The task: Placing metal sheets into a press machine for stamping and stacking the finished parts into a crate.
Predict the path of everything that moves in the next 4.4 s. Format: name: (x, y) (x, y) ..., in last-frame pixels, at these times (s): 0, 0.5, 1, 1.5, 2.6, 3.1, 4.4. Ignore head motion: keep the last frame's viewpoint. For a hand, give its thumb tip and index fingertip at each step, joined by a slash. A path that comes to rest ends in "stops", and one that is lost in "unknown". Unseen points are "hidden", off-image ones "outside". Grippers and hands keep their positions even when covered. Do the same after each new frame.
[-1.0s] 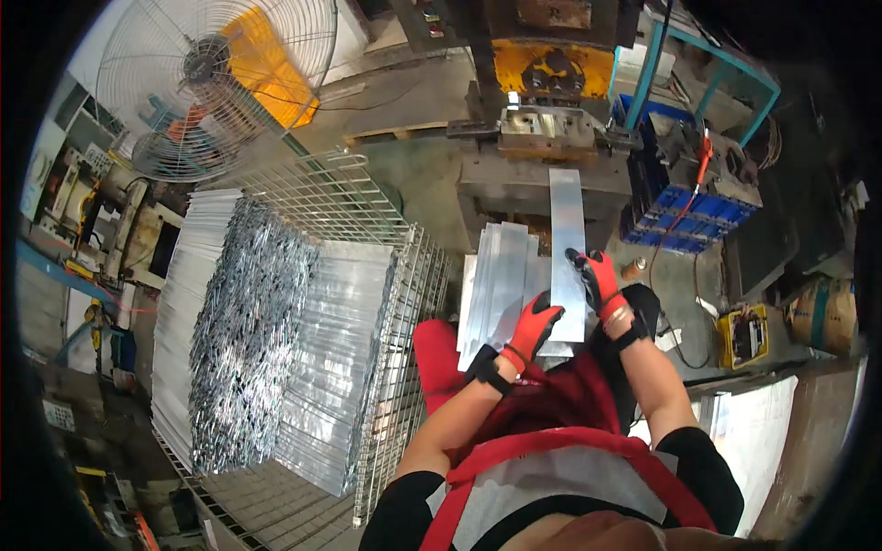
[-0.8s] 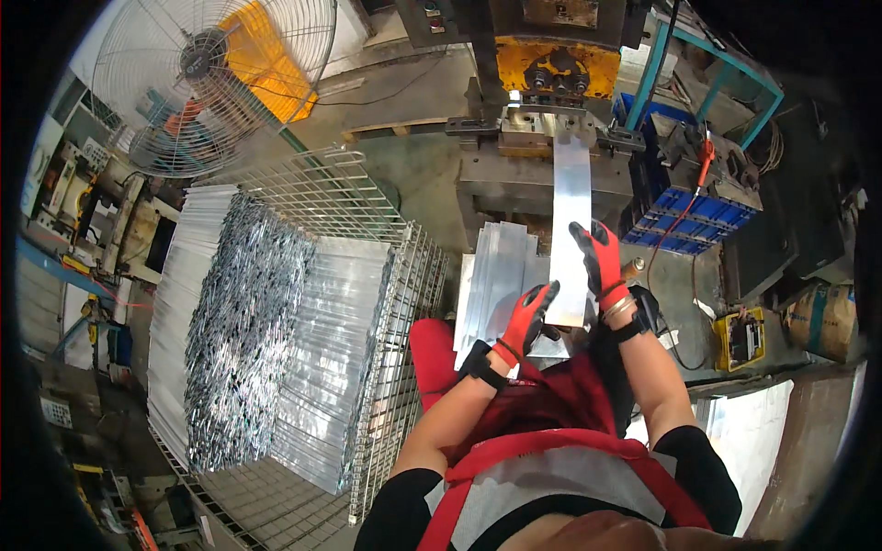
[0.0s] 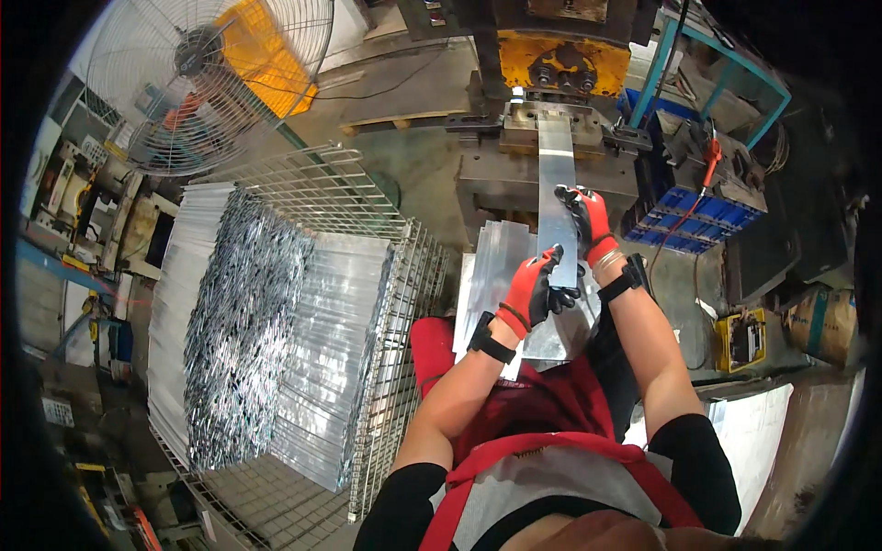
single long metal strip: (557, 200) (555, 202) (562, 228) (567, 214) (556, 201) (580, 220) hidden
left hand: (551, 249)/(572, 259) (551, 250)/(570, 260) (520, 300)/(511, 284) (523, 277)/(529, 265) (553, 253)/(567, 259) (562, 294)/(581, 291) (499, 347)/(457, 312)
right hand: (562, 189)/(561, 195) (562, 192)/(560, 195) (584, 253)/(581, 210) (584, 209)/(586, 209) (571, 181)/(570, 183) (611, 219)/(597, 209) (524, 352)/(540, 348)

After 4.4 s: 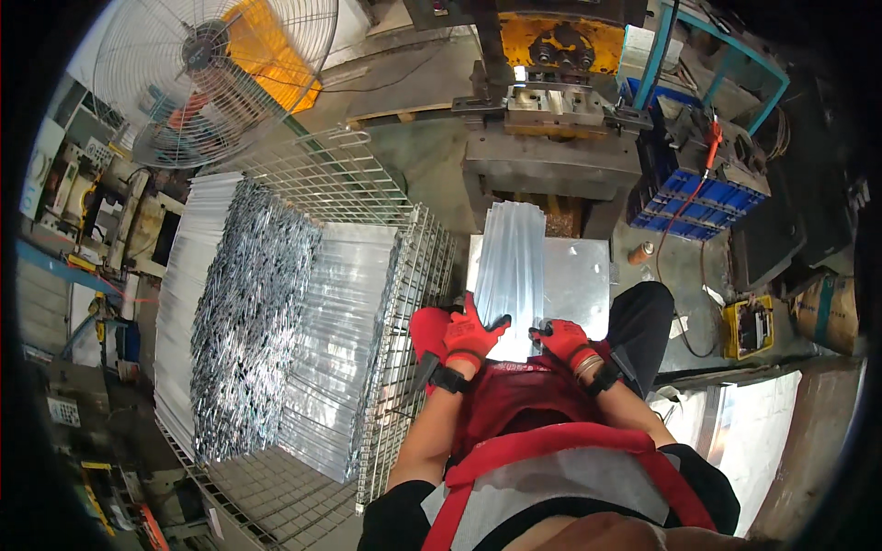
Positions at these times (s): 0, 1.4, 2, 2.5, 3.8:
stack of metal strips: (511, 278) (514, 292) (522, 292) (516, 297) (343, 326)
left hand: (508, 328)/(465, 294) (497, 335)/(509, 332) (509, 352)/(517, 335) (527, 341)/(535, 328) (380, 359)/(383, 344)
right hand: (532, 333)/(549, 331) (548, 347)/(539, 343) (567, 339)/(551, 334) (566, 348)/(560, 325) (414, 328)/(406, 312)

